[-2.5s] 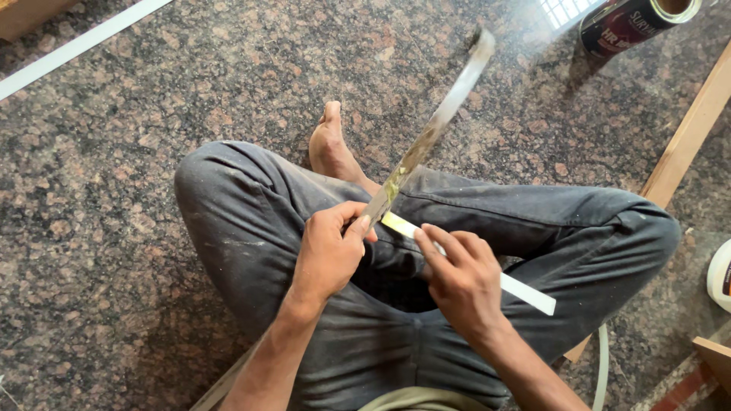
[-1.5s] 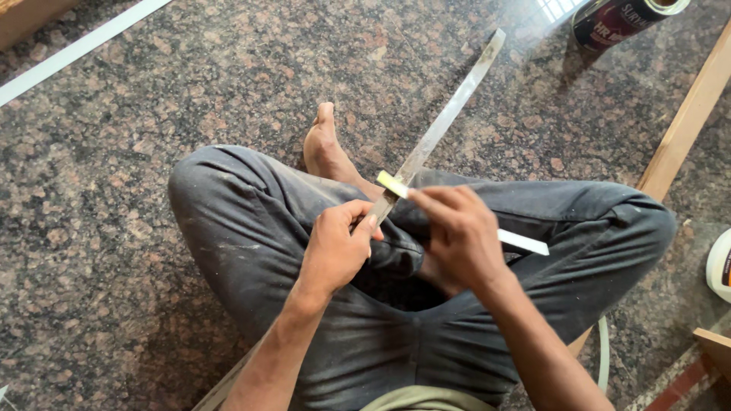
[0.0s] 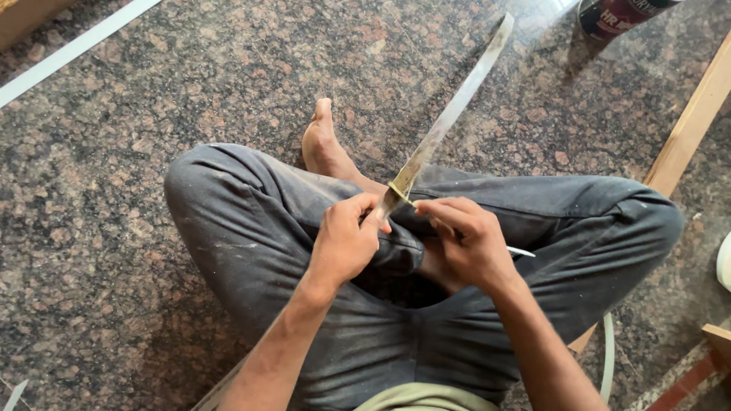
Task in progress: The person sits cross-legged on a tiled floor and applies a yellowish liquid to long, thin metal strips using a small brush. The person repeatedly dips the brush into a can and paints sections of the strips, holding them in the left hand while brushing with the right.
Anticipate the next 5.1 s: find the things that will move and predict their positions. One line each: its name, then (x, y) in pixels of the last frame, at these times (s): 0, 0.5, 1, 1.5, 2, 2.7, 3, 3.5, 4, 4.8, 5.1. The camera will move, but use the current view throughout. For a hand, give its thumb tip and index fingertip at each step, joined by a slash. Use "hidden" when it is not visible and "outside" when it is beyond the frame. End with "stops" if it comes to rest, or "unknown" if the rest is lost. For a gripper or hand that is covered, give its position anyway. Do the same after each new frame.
long thin grey strip: (409, 174) (408, 175) (398, 168) (410, 169) (419, 160) (427, 167) (428, 165) (419, 168) (416, 169) stops
short white applicator strip: (459, 226) (448, 225) (448, 238) (444, 223) (447, 240) (480, 201) (473, 192) (475, 187) (449, 241) (444, 236) (434, 243)
left hand: (380, 210)/(387, 213) (358, 234)/(366, 241) (362, 226)/(372, 229) (366, 231)/(375, 239) (373, 226)/(385, 231) (370, 238)/(381, 242) (371, 233)/(382, 241) (375, 228)/(386, 227) (373, 227)/(387, 226) stops
right hand: (438, 222)/(422, 202) (432, 229)/(404, 203) (426, 237)/(408, 215) (430, 219)/(407, 196) (430, 236)/(410, 215) (458, 192)/(448, 174) (455, 186)/(448, 163) (455, 178)/(444, 158) (433, 238)/(415, 218) (441, 238)/(434, 213) (429, 227)/(424, 214)

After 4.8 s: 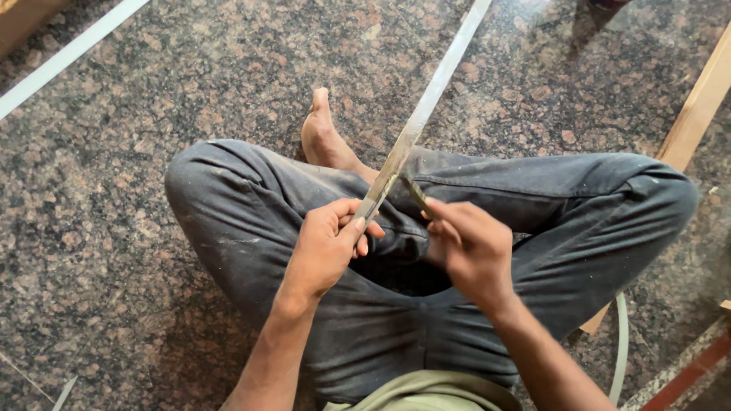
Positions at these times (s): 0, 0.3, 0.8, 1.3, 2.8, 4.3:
long thin grey strip: (402, 150) (407, 151) (409, 154) (414, 151) (409, 165) (453, 116)
short white applicator strip: (443, 223) (435, 229) (437, 229) (436, 236) (482, 185) (637, 128)
left hand: (364, 220)/(378, 220) (367, 219)/(382, 218) (371, 219)/(385, 218) (371, 221)/(384, 223) (380, 218)/(395, 218) (384, 214)/(396, 210)
right hand: (440, 224)/(431, 199) (428, 214)/(424, 200) (426, 218)/(418, 204) (428, 229)/(422, 231) (449, 176)/(434, 153) (624, 147)/(615, 137)

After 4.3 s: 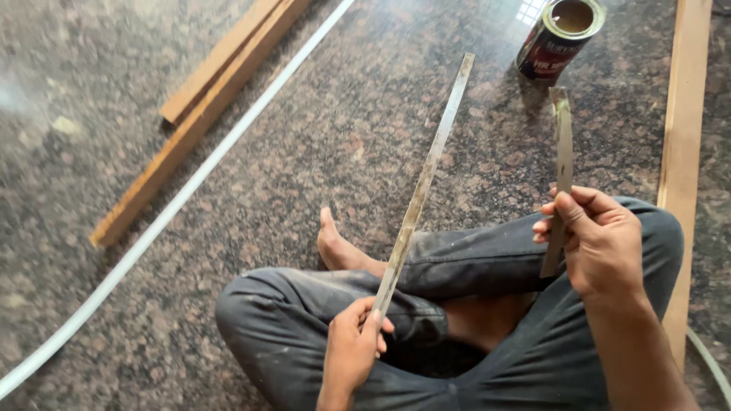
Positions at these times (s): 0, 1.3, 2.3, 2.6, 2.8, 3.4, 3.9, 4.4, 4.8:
long thin grey strip: (412, 213) (404, 201) (403, 196) (403, 198) (405, 199) (409, 194) (408, 180) (396, 214) (385, 202)
short white applicator strip: (564, 183) hidden (604, 41) (591, 52) (589, 63) (600, 52) (624, 39) (474, 236) (446, 235)
left hand: (376, 310)/(388, 303) (353, 356)/(350, 332) (360, 330)/(356, 309) (362, 332)/(356, 310) (362, 331)/(357, 311) (365, 329)/(361, 308) (360, 308)/(360, 293) (365, 280)/(374, 273) (359, 272)/(371, 267)
right hand: (560, 201)/(552, 194) (608, 33)/(622, 31) (597, 51)/(596, 53) (592, 50)/(579, 61) (591, 50)/(581, 59) (606, 43)/(587, 54) (622, 32)/(600, 36) (476, 237)/(466, 215) (440, 235)/(420, 211)

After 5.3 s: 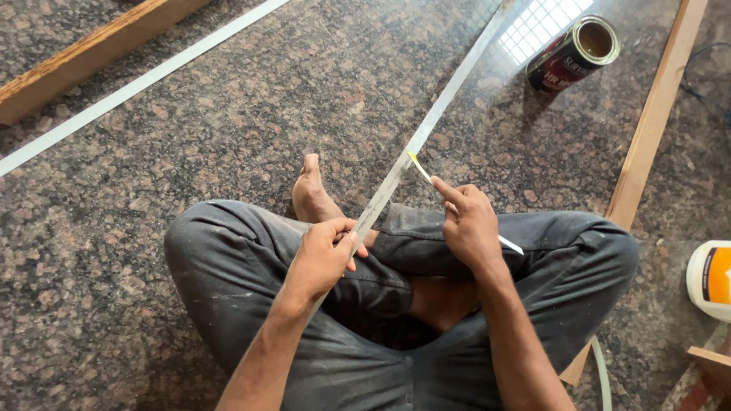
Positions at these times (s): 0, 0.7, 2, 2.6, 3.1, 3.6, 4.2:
short white applicator strip: (459, 208) (458, 213) (424, 252) (461, 188) (459, 187) (469, 180) (452, 190)
right hand: (447, 204)/(433, 179) (443, 214)/(427, 185) (421, 243)/(413, 245) (457, 187)/(448, 167) (452, 192)/(435, 176) (455, 178)/(434, 167) (443, 192)/(422, 177)

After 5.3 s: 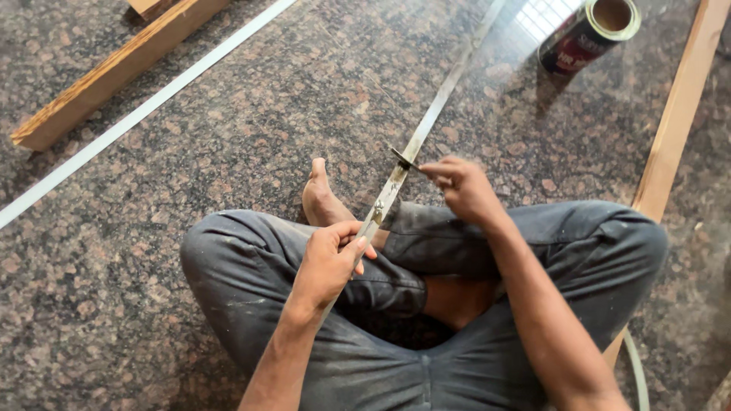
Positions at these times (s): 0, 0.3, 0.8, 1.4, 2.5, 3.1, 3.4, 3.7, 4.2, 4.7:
long thin grey strip: (401, 170) (394, 172) (411, 142) (402, 158) (396, 165) (393, 164) (383, 179) stops
short white applicator strip: (445, 182) (436, 205) (433, 198) (425, 219) (436, 222) (438, 208) (426, 243) (439, 233) (428, 215) (434, 241)
left hand: (365, 238)/(376, 235) (366, 238)/(376, 236) (367, 233)/(376, 235) (365, 230)/(373, 235) (362, 237)/(367, 234) (352, 247)/(363, 252) (352, 248)/(363, 251) (345, 270)/(345, 263) (335, 269)/(346, 270) (341, 263)/(346, 257)
right hand: (439, 181)/(420, 168) (432, 209)/(408, 196) (429, 207)/(403, 189) (427, 224)/(401, 206) (427, 233)/(403, 211) (423, 215)/(401, 193) (423, 255)/(392, 232) (424, 248)/(395, 221) (416, 220)/(393, 199) (421, 254)/(390, 230)

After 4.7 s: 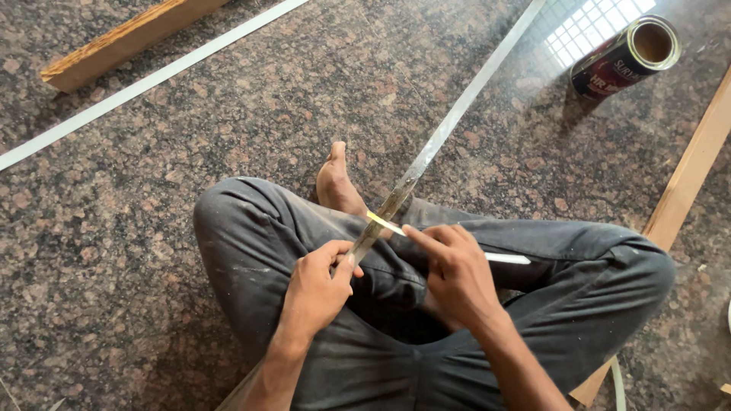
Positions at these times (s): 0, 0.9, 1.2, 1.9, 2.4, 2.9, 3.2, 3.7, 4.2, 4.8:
long thin grey strip: (407, 184) (395, 192) (389, 198) (430, 167) (417, 180) (417, 191) (418, 186) (414, 197) (410, 200) (404, 190)
short white applicator strip: (447, 248) (438, 255) (415, 252) (453, 267) (433, 250) (432, 281) (452, 261) (450, 299) (423, 287) (447, 267)
left hand: (351, 254)/(356, 249) (343, 262)/(341, 252) (341, 273)/(343, 271) (353, 271)/(354, 260) (349, 276)/(354, 274) (349, 276)/(356, 266) (345, 280)/(350, 271) (343, 276)/(355, 269) (348, 272)/(360, 266) (341, 266)/(352, 260)
right hand: (431, 258)/(405, 229) (426, 270)/(401, 239) (408, 265)/(379, 237) (443, 279)/(417, 245) (423, 266)/(396, 235) (422, 289)/(396, 261) (437, 274)/(417, 236) (432, 315)/(408, 270) (413, 274)/(406, 282) (432, 256)/(433, 245)

